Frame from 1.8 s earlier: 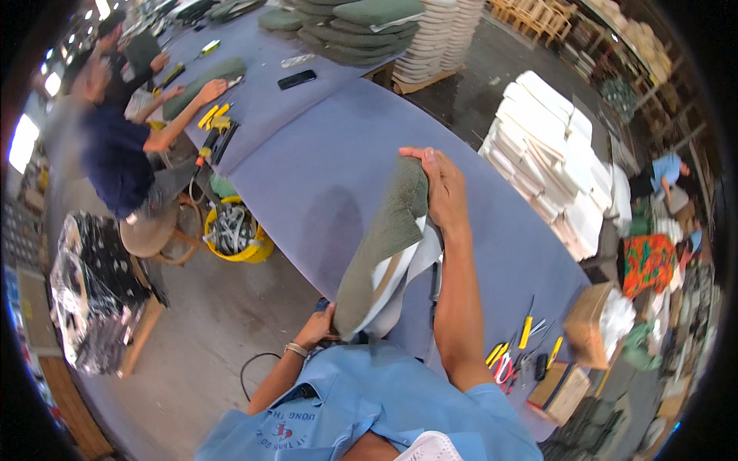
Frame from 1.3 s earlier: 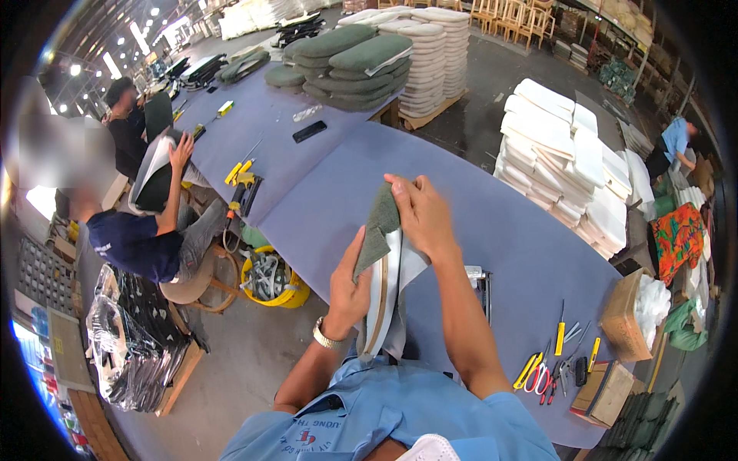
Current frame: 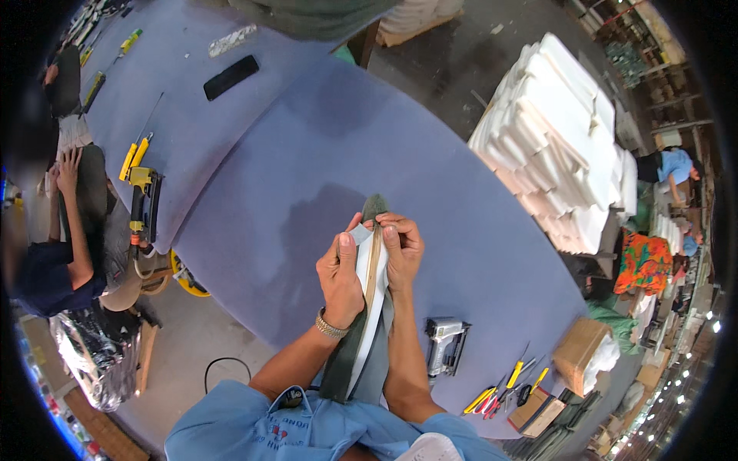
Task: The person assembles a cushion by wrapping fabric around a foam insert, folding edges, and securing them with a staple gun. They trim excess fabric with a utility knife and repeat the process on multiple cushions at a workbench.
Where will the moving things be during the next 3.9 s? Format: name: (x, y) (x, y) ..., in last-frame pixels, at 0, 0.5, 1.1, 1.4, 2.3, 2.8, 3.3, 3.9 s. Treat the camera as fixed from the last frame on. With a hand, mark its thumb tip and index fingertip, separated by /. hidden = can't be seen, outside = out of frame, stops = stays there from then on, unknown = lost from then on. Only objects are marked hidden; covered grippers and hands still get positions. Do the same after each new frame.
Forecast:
green fabric-covered foam cushion: (367, 300) (363, 300) (401, 298) (399, 295) (402, 291) (395, 285) stops
silver pneumatic staple gun: (445, 343) (445, 343) (445, 343) (451, 335) (477, 266) (472, 250) (469, 264) (459, 246)
left hand: (343, 235)/(367, 227) (323, 192)/(356, 192) (423, 230)/(425, 201) (424, 231)/(425, 196) (438, 255)/(448, 208) (435, 253)/(446, 204) (433, 257)/(448, 207) (442, 207)/(456, 216)
right hand: (384, 227)/(383, 228) (385, 229)/(382, 232) (453, 322)/(463, 315) (434, 350)/(462, 333) (475, 294)/(474, 246) (472, 282)/(466, 235) (476, 293)/(466, 243) (463, 284)/(463, 233)

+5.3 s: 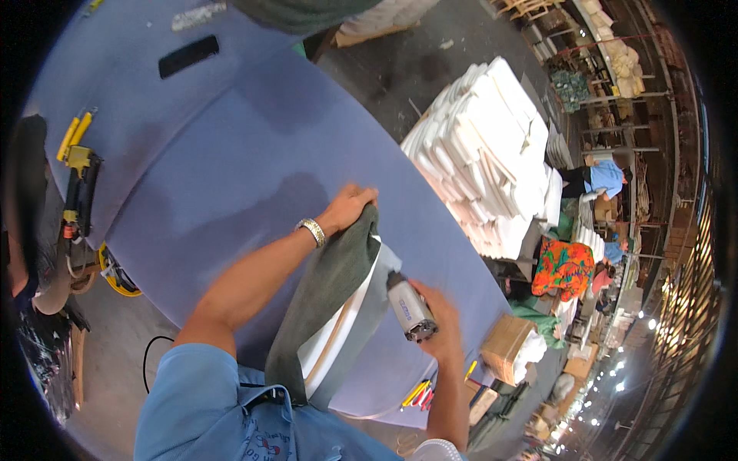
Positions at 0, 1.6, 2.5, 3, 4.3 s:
green fabric-covered foam cushion: (332, 305) (282, 455) (244, 436) (272, 406) (339, 350)
silver pneumatic staple gun: (411, 308) (382, 359) stops
left hand: (376, 188)/(374, 214) outside outside/(183, 458) (182, 436)/(188, 409) (263, 356)/(265, 340)
right hand: (400, 326)/(412, 282) outside (294, 354)/(284, 347) (361, 318)/(349, 293) (311, 393)/(320, 383)

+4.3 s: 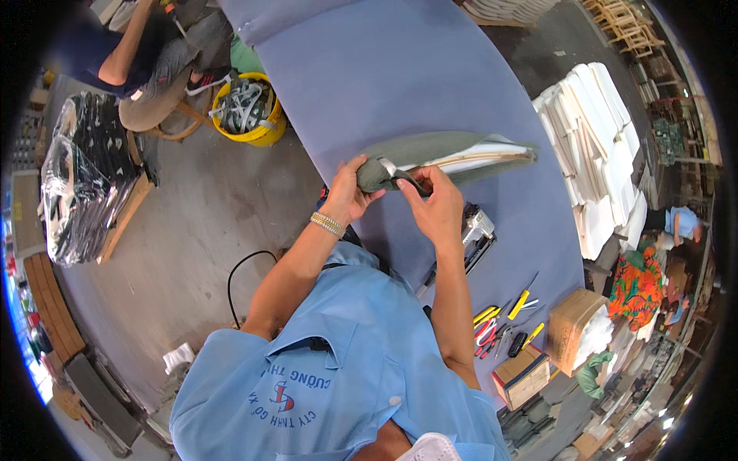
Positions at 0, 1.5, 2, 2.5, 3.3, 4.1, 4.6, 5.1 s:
green fabric-covered foam cushion: (444, 158) (449, 185) (410, 206) (423, 239) (446, 257) (434, 240) stops
yellow and black utility knife: (484, 315) (484, 315) (484, 315) (484, 315) (476, 306) (483, 313) (512, 289) (495, 285)
left hand: (361, 155)/(365, 157) (430, 187)/(436, 160) (398, 172)/(372, 168) (474, 226)/(494, 220) (480, 238)/(488, 234) (484, 206)/(484, 209) stops
right hand: (403, 182)/(415, 177) (482, 185)/(478, 186) (442, 212)/(427, 220) (425, 256)/(421, 262) (464, 316)/(475, 317) (481, 306)/(480, 310) (507, 280)/(514, 269) (480, 263)/(499, 262)

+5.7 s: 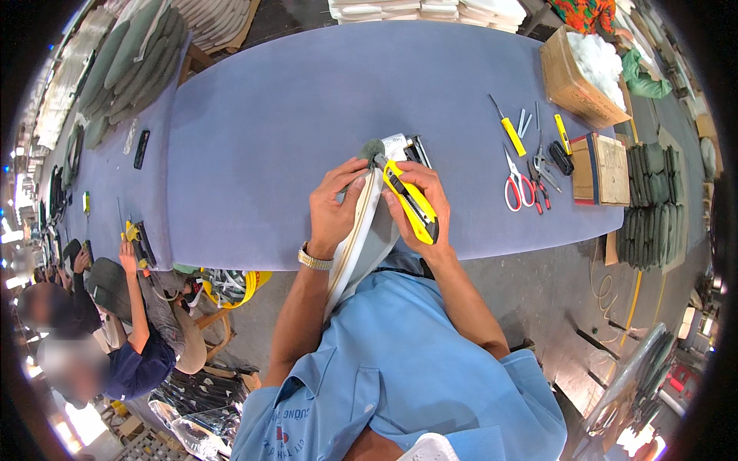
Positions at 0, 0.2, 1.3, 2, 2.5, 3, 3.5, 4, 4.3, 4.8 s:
green fabric-covered foam cushion: (362, 230) (362, 228) (339, 200) (341, 182) (338, 179) (338, 181) (341, 182) (341, 188) stops
yellow and black utility knife: (409, 202) (404, 210) (344, 147) (374, 130) (365, 122) (359, 123) (365, 123) (366, 130) (365, 133) (364, 136)
left hand: (362, 181)/(365, 169) (353, 175)/(357, 166) (304, 114)/(311, 112) (321, 111)/(329, 110) (315, 112)/(323, 110) (318, 111)/(322, 108) (321, 108)/(326, 107) (320, 109)/(326, 108) (313, 107)/(325, 107) (310, 106)/(321, 108)
right hand: (389, 193)/(404, 176) (382, 199)/(398, 183) (333, 143)/(334, 124) (353, 137)/(356, 121) (347, 130)/(348, 114) (344, 127)/(343, 114) (346, 127)/(348, 117) (347, 133)/(348, 121) stops

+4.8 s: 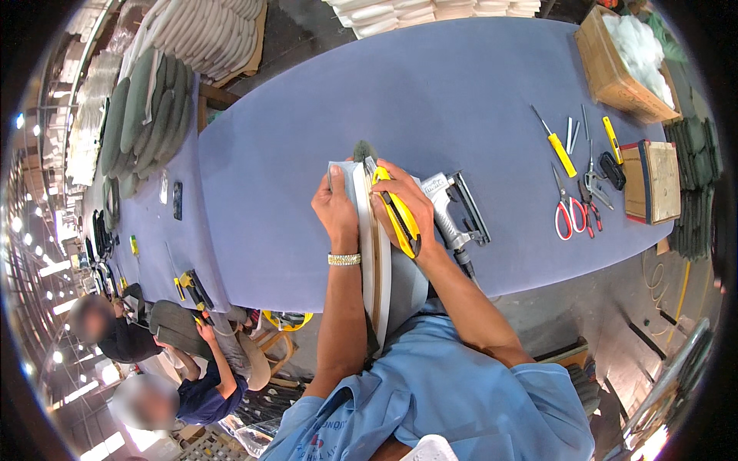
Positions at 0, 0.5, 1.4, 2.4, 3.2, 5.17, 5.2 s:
green fabric-covered foam cushion: (377, 251) (378, 250) (379, 246) (347, 211) (338, 238) (360, 252) (361, 252)
silver pneumatic staple gun: (454, 210) (454, 210) (454, 210) (454, 210) (454, 210) (482, 234) (478, 232)
yellow and black utility knife: (397, 212) (398, 205) (547, 207) stops
left hand: (335, 166)/(349, 161) (335, 165)/(350, 162) (341, 115)/(373, 134) (314, 293)/(312, 275) (356, 303)/(334, 293) (365, 311)/(338, 293) (365, 310)/(338, 292)
right hand: (375, 197)/(377, 186) (377, 193)/(378, 182) (485, 216)/(485, 212) (310, 215)/(319, 202) (338, 279)/(340, 273) (484, 217)/(493, 197) (489, 226)/(498, 207)

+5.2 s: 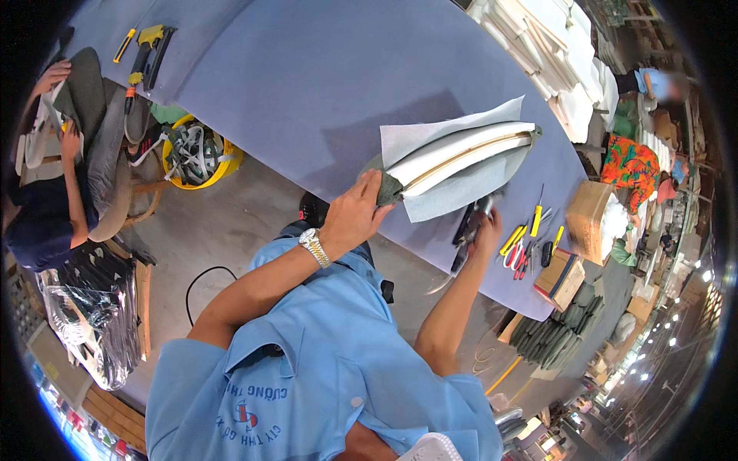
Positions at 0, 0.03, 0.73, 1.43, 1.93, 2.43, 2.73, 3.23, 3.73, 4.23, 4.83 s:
green fabric-covered foam cushion: (452, 159) (453, 159) (453, 150) (458, 136) (457, 135) (457, 147) (455, 144) (453, 135) (450, 146) (452, 163) (446, 166)
silver pneumatic staple gun: (476, 219) (484, 216) (443, 211) (428, 203) (420, 205) (419, 215) (418, 207) (419, 203) (416, 216) (437, 251) (480, 228)
left hand: (388, 207)/(378, 171) (389, 206)/(378, 171) (393, 201)/(384, 165) (380, 182)/(390, 150) (381, 180)/(391, 149) (381, 195)/(392, 163) (379, 189)/(388, 155) (382, 182)/(383, 148) (381, 194)/(383, 159) (394, 203)/(376, 161) (367, 211)/(362, 174)
right hand: (479, 210)/(488, 203) (484, 218)/(492, 212) (425, 222)/(437, 212) (407, 214)/(415, 201) (405, 215)/(413, 201) (402, 232)/(412, 208) (398, 223)/(407, 202) (402, 215)/(408, 199) (401, 226)/(406, 208) (425, 263)/(434, 249) (501, 193)/(510, 188)

